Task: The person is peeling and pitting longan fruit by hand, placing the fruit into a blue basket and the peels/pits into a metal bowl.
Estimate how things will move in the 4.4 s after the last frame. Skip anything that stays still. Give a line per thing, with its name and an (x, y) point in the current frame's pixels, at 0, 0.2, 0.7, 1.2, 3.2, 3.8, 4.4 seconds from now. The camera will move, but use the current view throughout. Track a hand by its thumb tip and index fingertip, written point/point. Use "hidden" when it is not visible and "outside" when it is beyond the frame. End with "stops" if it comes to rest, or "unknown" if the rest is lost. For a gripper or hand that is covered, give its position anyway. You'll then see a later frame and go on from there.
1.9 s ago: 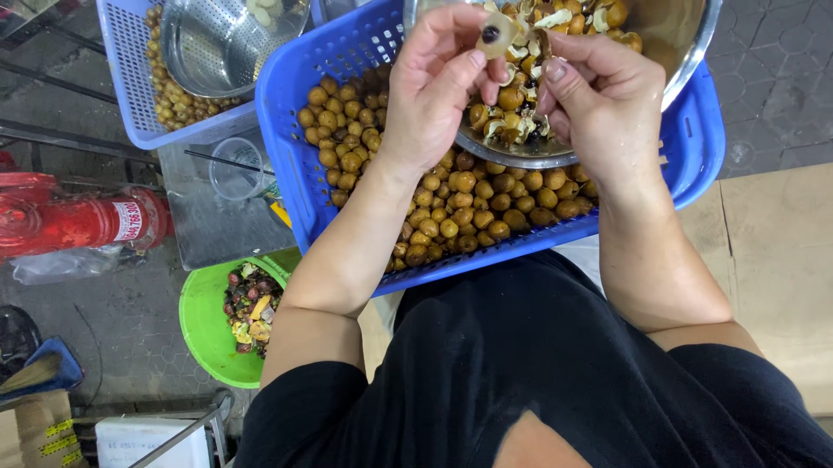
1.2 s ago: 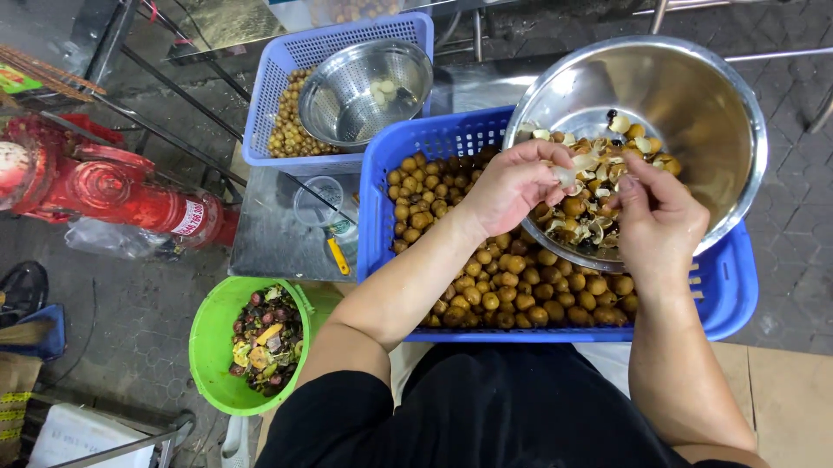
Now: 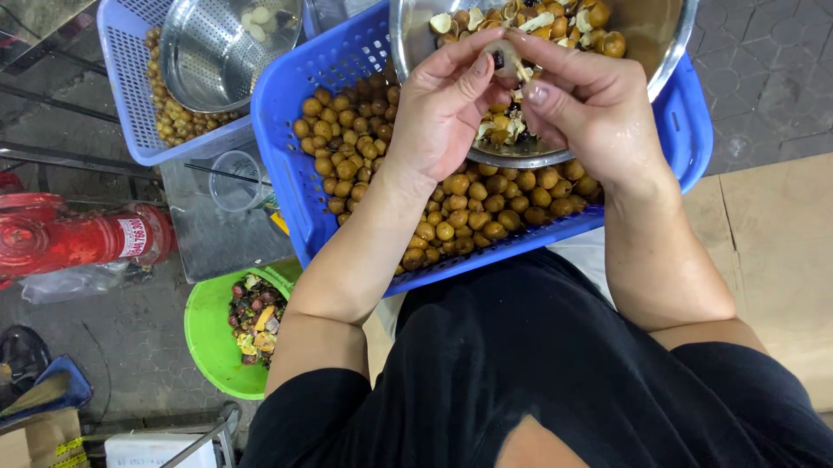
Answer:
thin metal pitting tool: (523, 78) (530, 70) (523, 75) (518, 83) hidden (469, 116) (509, 97)
longan fruit: hidden hidden hidden hidden hidden (439, 87) (468, 82)
left hand: (484, 65)/(497, 34) (489, 73)/(502, 43) (487, 62)/(488, 33) (500, 77)/(495, 43) unknown
right hand: (527, 84)/(518, 37) (530, 81)/(524, 43) (525, 82)/(523, 28) (520, 93)/(520, 41) (570, 69)/(557, 72) (475, 127)/(457, 87) (511, 84)/(504, 44)

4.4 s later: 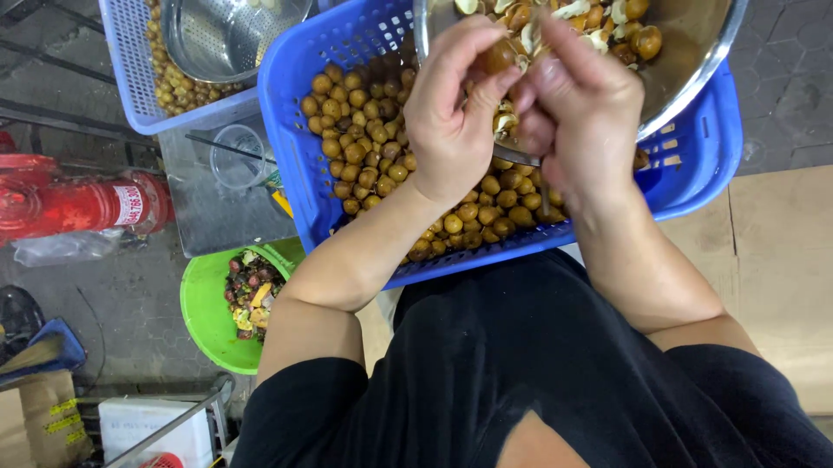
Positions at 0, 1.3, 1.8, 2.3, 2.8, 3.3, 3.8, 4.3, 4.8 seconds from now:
thin metal pitting tool: (536, 75) (530, 69) (528, 63) (515, 79) (522, 73) (529, 66) (537, 60) (540, 64) (561, 53)
longan fruit: (496, 55) (506, 57) (505, 37) (506, 58) (508, 64) (490, 33) (510, 36) (510, 44) (502, 55)
left hand: (511, 68)/(493, 36) (496, 66)/(504, 46) (485, 51)/(499, 14) (503, 49)/(506, 52) (507, 69)/(509, 45) (487, 55)/(487, 10) (503, 54)/(501, 16) (500, 53)/(511, 31) (501, 65)/(505, 40)
right hand: (540, 61)/(536, 15) (534, 67)/(525, 29) (534, 71)/(520, 35) (525, 82)/(527, 73) (528, 84)/(532, 79) (544, 76)/(546, 20) (528, 71)/(531, 19) (533, 75)/(532, 23) (555, 54)/outside

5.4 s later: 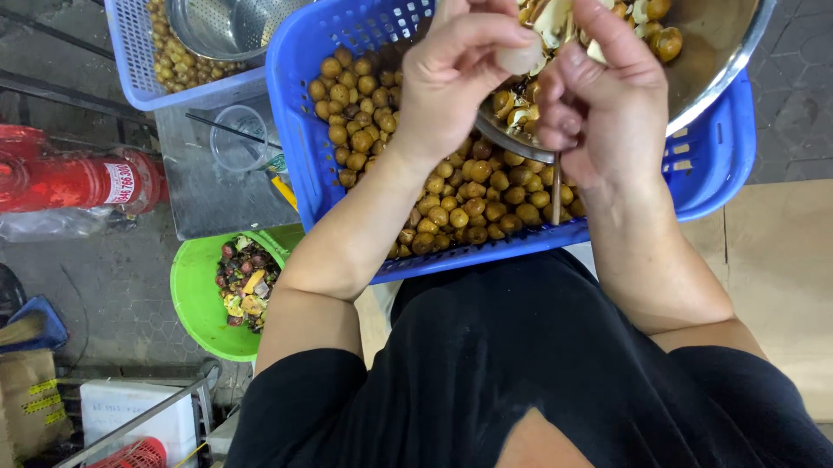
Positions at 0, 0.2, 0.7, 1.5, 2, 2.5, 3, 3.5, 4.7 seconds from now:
thin metal pitting tool: (564, 91) (572, 72) (596, 22) (517, 69) (554, 78) (551, 62) (549, 46) (526, 63) (555, 31)
longan fruit: hidden hidden hidden (488, 33) (535, 19) (517, 37) (534, 21) (516, 47) (531, 15)
left hand: (518, 56)/(518, 37) (425, 14)/(433, 28) unknown
right hand: (571, 48)/outside (639, 12)/(626, 43) (588, 26)/(586, 22) (522, 80)/(513, 35) (564, 50)/(559, 10) (606, 15)/outside (552, 56)/(543, 23) (545, 68)/(543, 64) (547, 43)/outside

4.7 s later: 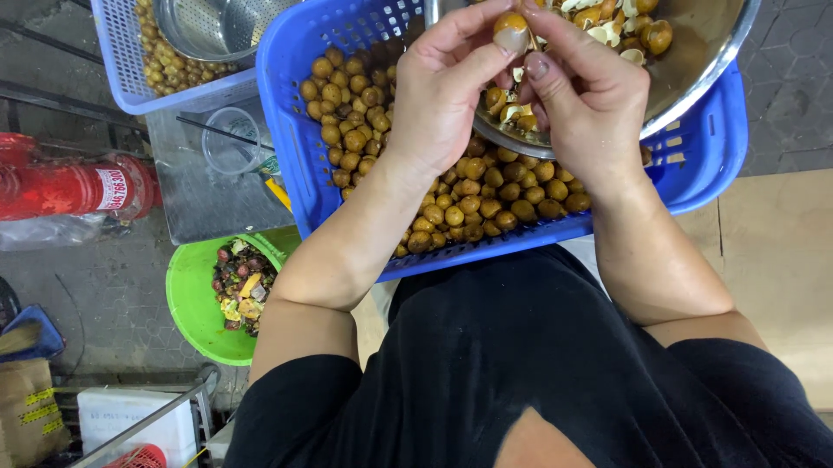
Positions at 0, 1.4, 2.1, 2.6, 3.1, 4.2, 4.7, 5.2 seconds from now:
thin metal pitting tool: (535, 47) hidden hidden hidden (504, 94) (527, 71) hidden hidden
longan fruit: hidden hidden hidden hidden (421, 54) (494, 29) (524, 44) (505, 30)
left hand: (502, 47)/(507, 10) (388, 62)/(389, 58) (485, 78)/(478, 44) (386, 119)/(393, 112) (415, 71)/(420, 51) (500, 60)/(487, 7) (520, 62)/(521, 20) (499, 52)/(498, 7)
right hand: (528, 58)/(529, 15) (565, 67)/(556, 43) (528, 71)/(520, 53) (557, 58)/(550, 69) (507, 107)/(495, 66) (536, 83)/(530, 19) (574, 51)/outside (541, 60)/(535, 5)

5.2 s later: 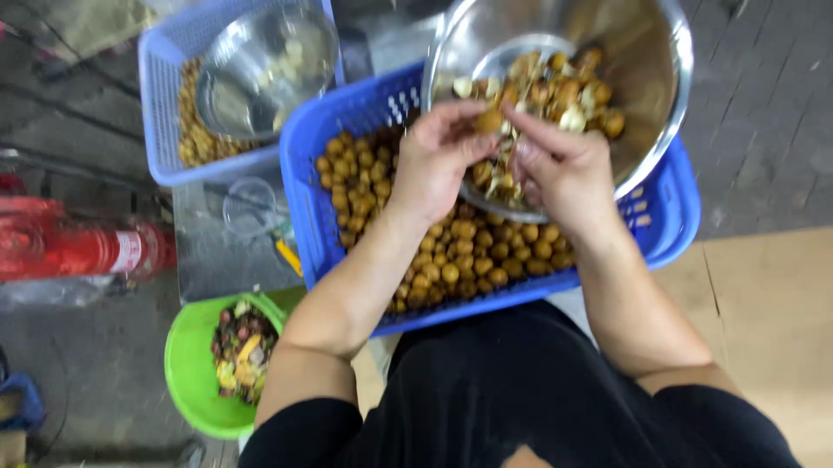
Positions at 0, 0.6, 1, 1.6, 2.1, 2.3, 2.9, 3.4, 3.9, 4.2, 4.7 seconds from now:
thin metal pitting tool: hidden (514, 145) (515, 143) (516, 140) (583, 162) (612, 171) (558, 145) (517, 124) (526, 119) (532, 116) (533, 118)
longan fruit: (488, 122) (500, 138) (495, 154) (501, 125) (500, 119) (493, 123) (485, 119) (497, 97) (505, 103) (503, 129) (496, 117)
left hand: (484, 137)/(482, 106) (494, 135)/(501, 125) (494, 162)/(502, 139) (501, 124)/(504, 112) (494, 107)/(502, 103) (485, 121)/(489, 106) (472, 124)/(477, 108) (489, 110)/(491, 79) (493, 110)/(501, 87) (500, 132)/(502, 64) (490, 117)/(491, 65)
right hand: (517, 143)/(510, 105) (515, 152)/(509, 117) (542, 133)/(539, 98) (517, 144)/(514, 133) (536, 144)/(534, 138) (541, 156)/(538, 132) (504, 145)/(502, 137) (517, 138)/(511, 97) (524, 129)/(521, 92) (533, 120)/(529, 89) (518, 139)/(510, 99)

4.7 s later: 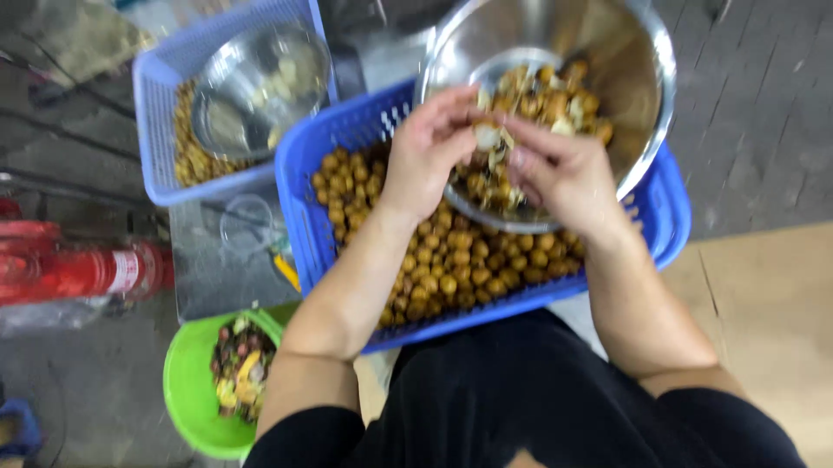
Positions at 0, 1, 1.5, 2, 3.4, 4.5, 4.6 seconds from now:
thin metal pitting tool: (521, 135) (523, 138) (519, 156) (518, 155) hidden (494, 149) (495, 149)
longan fruit: (485, 135) (491, 154) (497, 129) (500, 133) hidden hidden hidden
left hand: (480, 135)/(478, 86) (489, 152)/(506, 149) (485, 128)/(502, 112) (487, 132)/(502, 117) unknown
right hand: (507, 156)/(498, 118) (525, 143)/(515, 116) (516, 147)/(508, 110) (517, 147)/(508, 112) (572, 162)/(567, 133) (497, 163)/(483, 123) (501, 162)/(487, 123)

